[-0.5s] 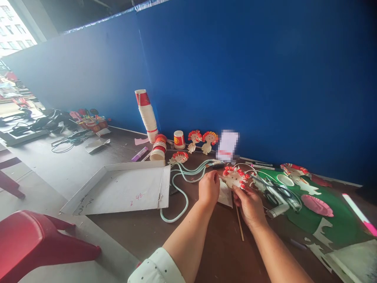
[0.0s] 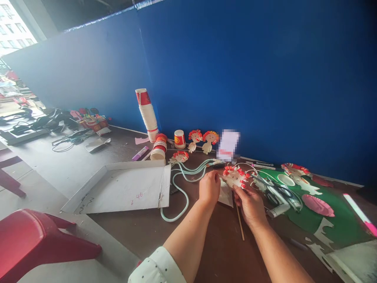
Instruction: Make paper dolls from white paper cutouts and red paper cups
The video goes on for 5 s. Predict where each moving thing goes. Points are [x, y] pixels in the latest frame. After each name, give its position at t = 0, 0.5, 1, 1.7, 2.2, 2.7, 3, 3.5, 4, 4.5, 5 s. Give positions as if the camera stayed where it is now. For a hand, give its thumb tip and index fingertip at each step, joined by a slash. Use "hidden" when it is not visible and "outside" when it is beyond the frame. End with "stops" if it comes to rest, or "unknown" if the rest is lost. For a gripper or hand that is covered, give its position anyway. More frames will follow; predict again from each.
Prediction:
left hand: [216, 176]/[219, 173] [217, 177]/[218, 174] [216, 177]/[217, 173] [222, 180]/[220, 179] [227, 181]/[218, 181] unknown

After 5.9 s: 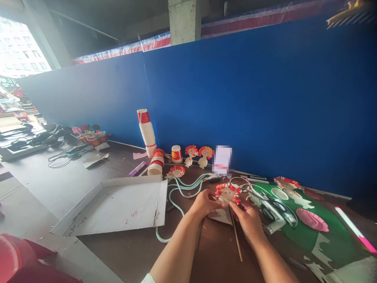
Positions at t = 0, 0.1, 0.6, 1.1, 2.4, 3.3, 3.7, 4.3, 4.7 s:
left hand: [227, 206]/[217, 197] [227, 206]/[219, 196] [224, 196]/[221, 197] [220, 197]/[218, 198] [230, 201]/[222, 197] [229, 202]/[227, 205] [227, 202]/[226, 203] [231, 203]/[227, 205] [231, 203]/[227, 204]
right hand: [230, 201]/[229, 202] [231, 200]/[231, 202] [231, 200]/[231, 203] [230, 200]/[230, 204] [229, 199]/[229, 204] [236, 193]/[236, 188] [238, 193]/[237, 189] [239, 193]/[238, 187] [237, 192]/[239, 187]

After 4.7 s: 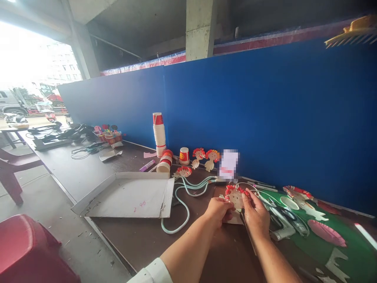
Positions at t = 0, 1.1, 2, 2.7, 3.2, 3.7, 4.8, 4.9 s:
paper doll head with red fringe: [236, 197] [236, 196] [239, 198] [234, 195] [229, 193] stops
black-handled scissors: [276, 221] [276, 221] [276, 221] [276, 221] [276, 221] [272, 212] [265, 213] [258, 212]
left hand: [236, 204]/[232, 204] [235, 204]/[233, 205] [235, 207]/[234, 207] [230, 199]/[228, 200] [226, 197]/[223, 198] [227, 196]/[225, 198] [223, 192]/[224, 194] [223, 192]/[223, 195]
right hand: [244, 193]/[245, 190] [241, 193]/[247, 186] [244, 195]/[242, 187] [251, 190]/[256, 184] [275, 211]/[280, 213] [273, 209]/[281, 215] [261, 214]/[269, 212] [259, 216]/[266, 210]

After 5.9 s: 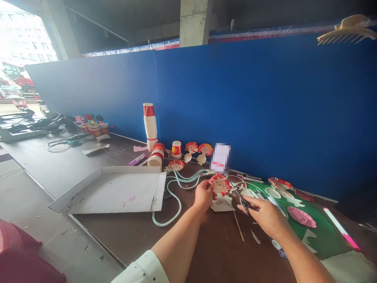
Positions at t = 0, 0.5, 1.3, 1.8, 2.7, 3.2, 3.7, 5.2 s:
black-handled scissors: [243, 201] [244, 203] [247, 205] [255, 212] hidden hidden hidden hidden
left hand: [212, 184]/[214, 186] [212, 185]/[214, 187] [215, 185]/[213, 185] [217, 186]/[217, 186] [220, 186]/[219, 187] [221, 187]/[219, 188] [221, 186]/[219, 187] [224, 188]/[222, 191]
right hand: [240, 204]/[239, 196] [241, 205]/[240, 199] [247, 208]/[247, 207] unknown

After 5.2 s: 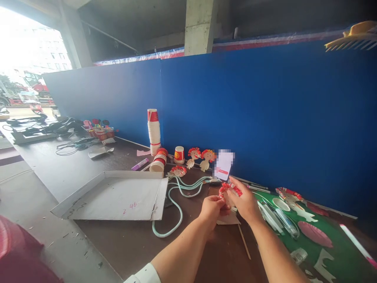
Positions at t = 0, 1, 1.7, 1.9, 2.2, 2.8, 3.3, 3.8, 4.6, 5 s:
paper doll head with red fringe: [229, 193] [229, 196] [225, 191] [224, 190] [226, 192] [222, 192] [223, 192] [224, 191] [220, 189] [211, 180]
left hand: [228, 197]/[226, 200] [231, 200]/[226, 203] [224, 196]/[220, 197] [223, 195]/[220, 196] [227, 196]/[224, 198] [217, 189]/[216, 195] [221, 189]/[217, 194] [225, 196]/[219, 195] [220, 191]/[215, 195] [211, 184]/[208, 187]
right hand: [229, 188]/[229, 177] [229, 189]/[224, 186] [243, 180]/[241, 179] unknown

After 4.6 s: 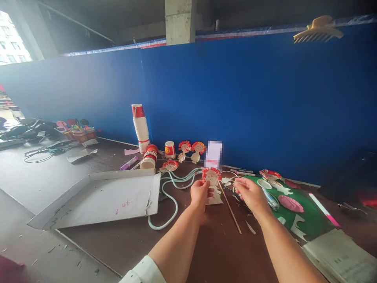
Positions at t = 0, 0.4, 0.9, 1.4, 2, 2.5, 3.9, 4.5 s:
paper doll head with red fringe: [211, 177] [203, 170] [200, 170] [205, 171] [213, 173] [214, 172] stops
white paper doll body cutout: [215, 193] [215, 193] [206, 187] [219, 188] [224, 194] [221, 194] [217, 200] [216, 198]
left hand: [212, 179]/[207, 184] [203, 173]/[201, 177] [200, 173]/[198, 177] [207, 174]/[203, 179] [213, 176]/[208, 180] [214, 176]/[210, 180] stops
right hand: [236, 182]/[236, 179] [235, 188]/[232, 188] [213, 191]/[210, 182] [221, 186]/[218, 183] [219, 192]/[214, 185] [218, 191]/[214, 184] [216, 187]/[215, 184] [216, 187]/[215, 183]

